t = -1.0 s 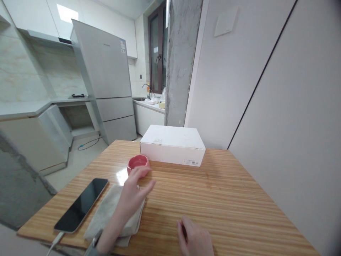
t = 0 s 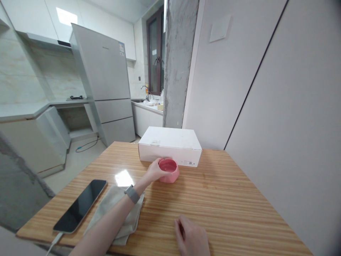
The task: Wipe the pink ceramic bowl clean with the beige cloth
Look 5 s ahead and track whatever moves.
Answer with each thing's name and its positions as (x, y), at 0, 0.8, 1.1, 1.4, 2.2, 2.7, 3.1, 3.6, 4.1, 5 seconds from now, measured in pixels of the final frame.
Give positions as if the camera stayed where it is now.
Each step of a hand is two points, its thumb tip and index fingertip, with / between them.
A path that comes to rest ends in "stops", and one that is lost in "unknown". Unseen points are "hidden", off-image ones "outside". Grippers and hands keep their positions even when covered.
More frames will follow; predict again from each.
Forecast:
pink ceramic bowl: (168, 171) (169, 172) (169, 172) (169, 172) (170, 170) (175, 173) (176, 187) (173, 182) (172, 181) (172, 179)
beige cloth: (116, 215) (117, 212) (120, 224) (168, 205) (212, 192) (186, 162) (184, 176) (182, 179) (181, 183) (181, 182)
left hand: (170, 174)/(166, 161) outside/(133, 214) (121, 240)/(129, 219) (167, 223)/(172, 208) (176, 180)/(169, 160) (177, 174)/(172, 160) (170, 166)/(181, 171) (172, 173)/(171, 168) (170, 172)/(173, 172) (170, 170)/(177, 172)
right hand: (177, 220)/(178, 232) (176, 220)/(177, 232) (172, 224)/(173, 236) (190, 214)/(171, 208) (216, 186)/(215, 184) (186, 164)/(183, 163) (188, 175)/(184, 168) (180, 190)/(176, 179) (179, 195)/(173, 188) (181, 193)/(175, 187)

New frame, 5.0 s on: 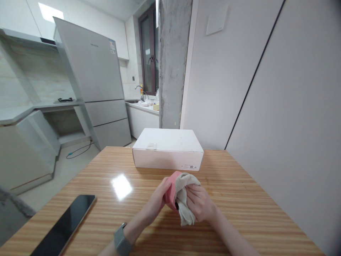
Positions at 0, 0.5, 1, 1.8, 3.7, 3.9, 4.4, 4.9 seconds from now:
pink ceramic bowl: (173, 191) (172, 195) (166, 203) (175, 193) (169, 203) (176, 194) (166, 204) (179, 188)
beige cloth: (184, 197) (185, 195) (179, 207) (187, 199) (182, 209) (188, 196) (179, 215) (192, 195)
left hand: (170, 179)/(178, 180) (171, 180)/(179, 184) (165, 175)/(177, 185) (169, 180)/(177, 185) (169, 180)/(176, 187) (174, 186)/(179, 196) (168, 177)/(178, 188) (179, 192)/(180, 185)
right hand: (185, 208)/(176, 200) (186, 209)/(176, 199) (182, 218)/(172, 208) (187, 215)/(178, 204) (181, 220)/(176, 218) (186, 211)/(179, 203) (180, 222)/(175, 223) (187, 210)/(181, 200)

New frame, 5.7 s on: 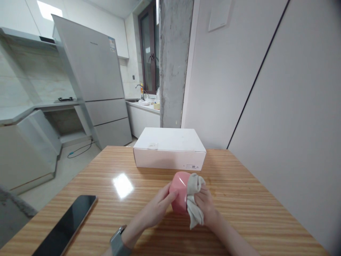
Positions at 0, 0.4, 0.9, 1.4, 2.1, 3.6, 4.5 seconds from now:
pink ceramic bowl: (180, 192) (170, 207) (180, 190) (170, 206) (171, 202) (183, 194) (173, 201)
beige cloth: (194, 198) (183, 216) (193, 200) (184, 217) (183, 213) (198, 196) (185, 215)
left hand: (179, 192)/(186, 186) (172, 180)/(180, 188) (177, 187)/(181, 179) (172, 179)/(178, 191) unknown
right hand: (191, 211)/(187, 206) (185, 223)/(182, 226) (192, 210)/(188, 209) (186, 223)/(184, 227) (184, 222)/(181, 221) (193, 206)/(185, 202) (186, 220)/(183, 221)

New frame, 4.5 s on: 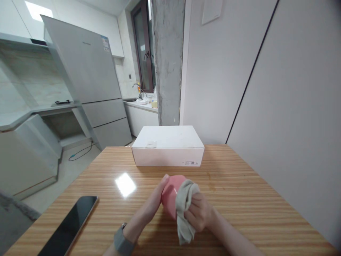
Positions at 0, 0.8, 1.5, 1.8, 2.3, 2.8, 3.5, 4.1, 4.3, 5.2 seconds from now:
pink ceramic bowl: (172, 197) (170, 201) (179, 189) (170, 200) (177, 189) (175, 189) (170, 201) (177, 191) (173, 195) (173, 186)
beige cloth: (184, 210) (184, 214) (193, 192) (183, 208) (190, 194) (186, 200) (184, 209) (191, 195) (185, 204) (185, 186)
right hand: (185, 215)/(182, 216) (184, 217)/(182, 221) (188, 201)/(183, 197) (181, 217)/(178, 216) (186, 206)/(181, 200) (185, 211)/(180, 205) (183, 216)/(177, 216) (185, 205)/(177, 195) (185, 221)/(175, 205) (184, 198)/(177, 182)

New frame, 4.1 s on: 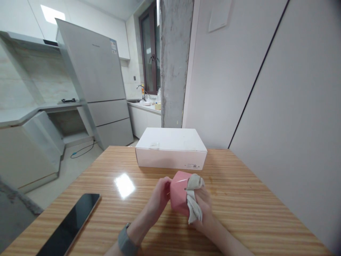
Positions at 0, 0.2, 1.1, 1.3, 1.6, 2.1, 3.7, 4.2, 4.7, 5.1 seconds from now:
pink ceramic bowl: (180, 193) (176, 197) (175, 187) (175, 186) (178, 194) (177, 185) (171, 180) (180, 191) (180, 186) (181, 191)
beige cloth: (194, 197) (187, 206) (188, 188) (192, 173) (189, 176) (193, 176) (185, 178) (191, 175) stops
right hand: (188, 207)/(180, 196) (188, 222)/(177, 206) (187, 200)/(180, 184) (194, 178)/(188, 172) (190, 175)/(185, 174) (192, 176)/(187, 173) (185, 187)/(181, 183) (192, 173)/(187, 172) (194, 176)/(187, 176) (193, 174)/(188, 174)

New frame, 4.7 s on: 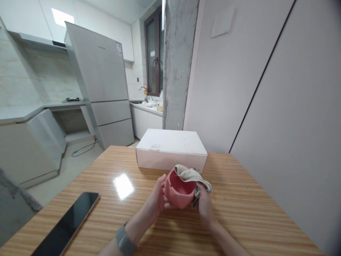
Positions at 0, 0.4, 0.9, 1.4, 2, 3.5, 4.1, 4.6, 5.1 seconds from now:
pink ceramic bowl: (180, 188) (180, 194) (180, 195) (178, 185) (183, 195) (180, 192) (183, 200) (175, 185) (172, 185)
beige cloth: (194, 178) (192, 178) (192, 179) (192, 180) (194, 178) hidden (195, 177) (191, 179) (187, 181)
left hand: (167, 176)/(177, 182) (172, 179)/(179, 183) (168, 177)/(181, 188) (174, 182)/(176, 180) (172, 181)/(178, 187) (179, 192)/(180, 182) (177, 192)/(188, 194) (168, 179)/(179, 177) (166, 175)/(177, 180)

